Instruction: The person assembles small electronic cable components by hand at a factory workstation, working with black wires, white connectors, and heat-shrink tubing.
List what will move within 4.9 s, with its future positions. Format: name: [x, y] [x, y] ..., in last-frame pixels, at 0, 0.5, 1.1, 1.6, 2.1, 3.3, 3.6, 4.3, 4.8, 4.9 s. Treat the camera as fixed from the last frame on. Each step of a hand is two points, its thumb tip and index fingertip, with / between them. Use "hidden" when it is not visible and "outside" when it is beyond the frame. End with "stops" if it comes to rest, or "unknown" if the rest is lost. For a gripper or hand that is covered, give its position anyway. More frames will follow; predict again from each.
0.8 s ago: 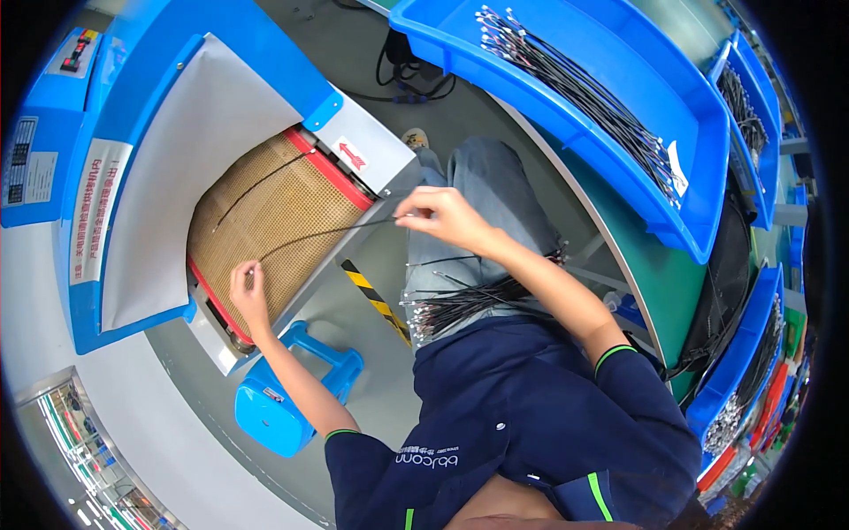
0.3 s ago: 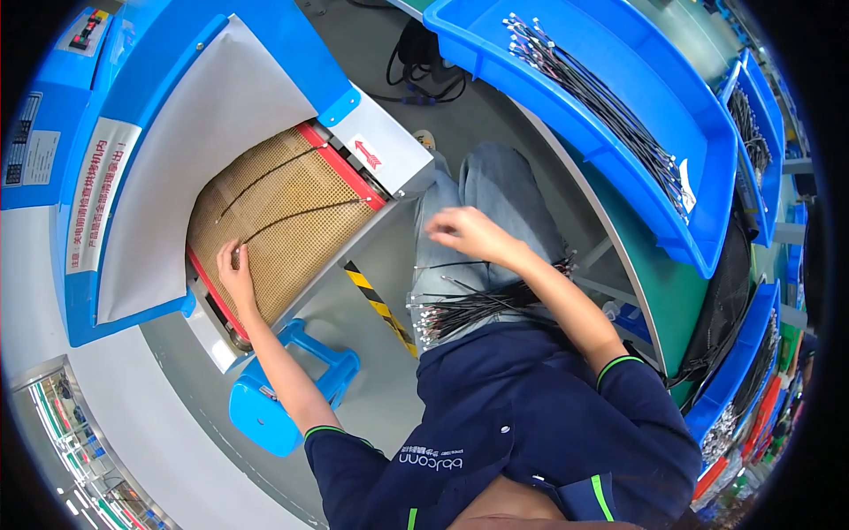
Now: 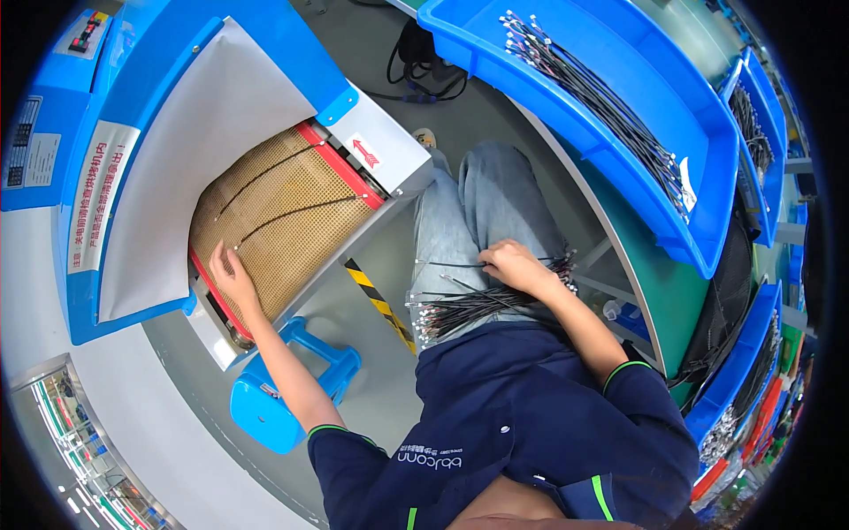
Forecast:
black cable with white connector ends: [486, 264] [510, 249] [532, 250] [534, 254] [536, 247] [555, 259] [556, 256] [566, 260] stops
left hand: [232, 248]/[224, 240] [450, 262]/[446, 240] [488, 269]/[484, 260] [491, 275]/[491, 270] [485, 274]/[489, 269] [516, 274]/[515, 265] [524, 270]/[524, 261] [537, 273]/[537, 269] [534, 280]/[536, 272] [536, 282]/[538, 275]
right hand: [487, 267]/[484, 260] [525, 254]/[518, 243] [541, 255]/[537, 247] [535, 262]/[529, 254] [534, 258]/[529, 250] [548, 270]/[550, 263] [554, 263]/[557, 257] [567, 270]/[569, 261] [573, 269]/[570, 258] [575, 270]/[571, 259]

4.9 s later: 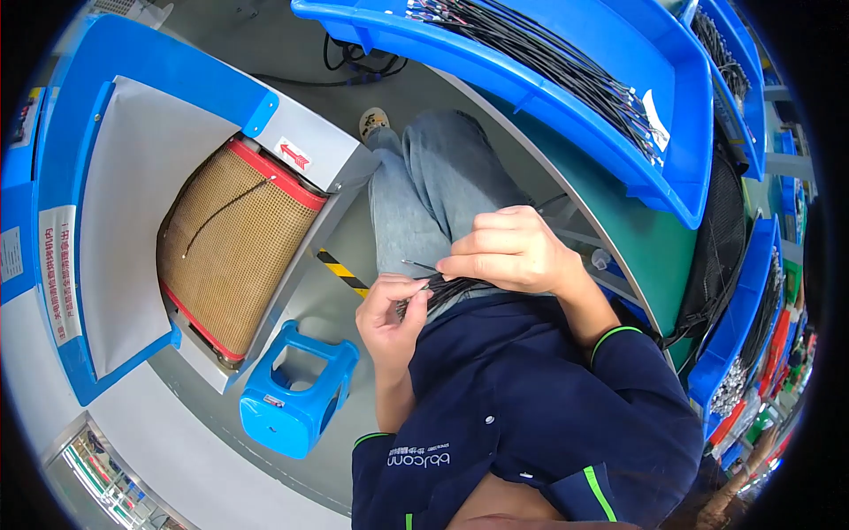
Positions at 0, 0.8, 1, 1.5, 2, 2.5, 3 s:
black cable with white connector ends: [496, 238] [473, 218] [451, 197] [437, 208] [475, 253] [484, 261] [488, 250]
left hand: [422, 289]/[420, 280] [432, 292]/[429, 281] [433, 290]/[427, 280] [434, 278]/[429, 269] [435, 277]/[433, 270] [431, 293]/[426, 289] [425, 292]/[421, 285]
right hand: [461, 272]/[446, 261] [459, 272]/[446, 259] [457, 291]/[451, 279] [453, 279]/[455, 268] [459, 283]/[460, 268] [460, 287]/[456, 267] [455, 288]/[448, 280]

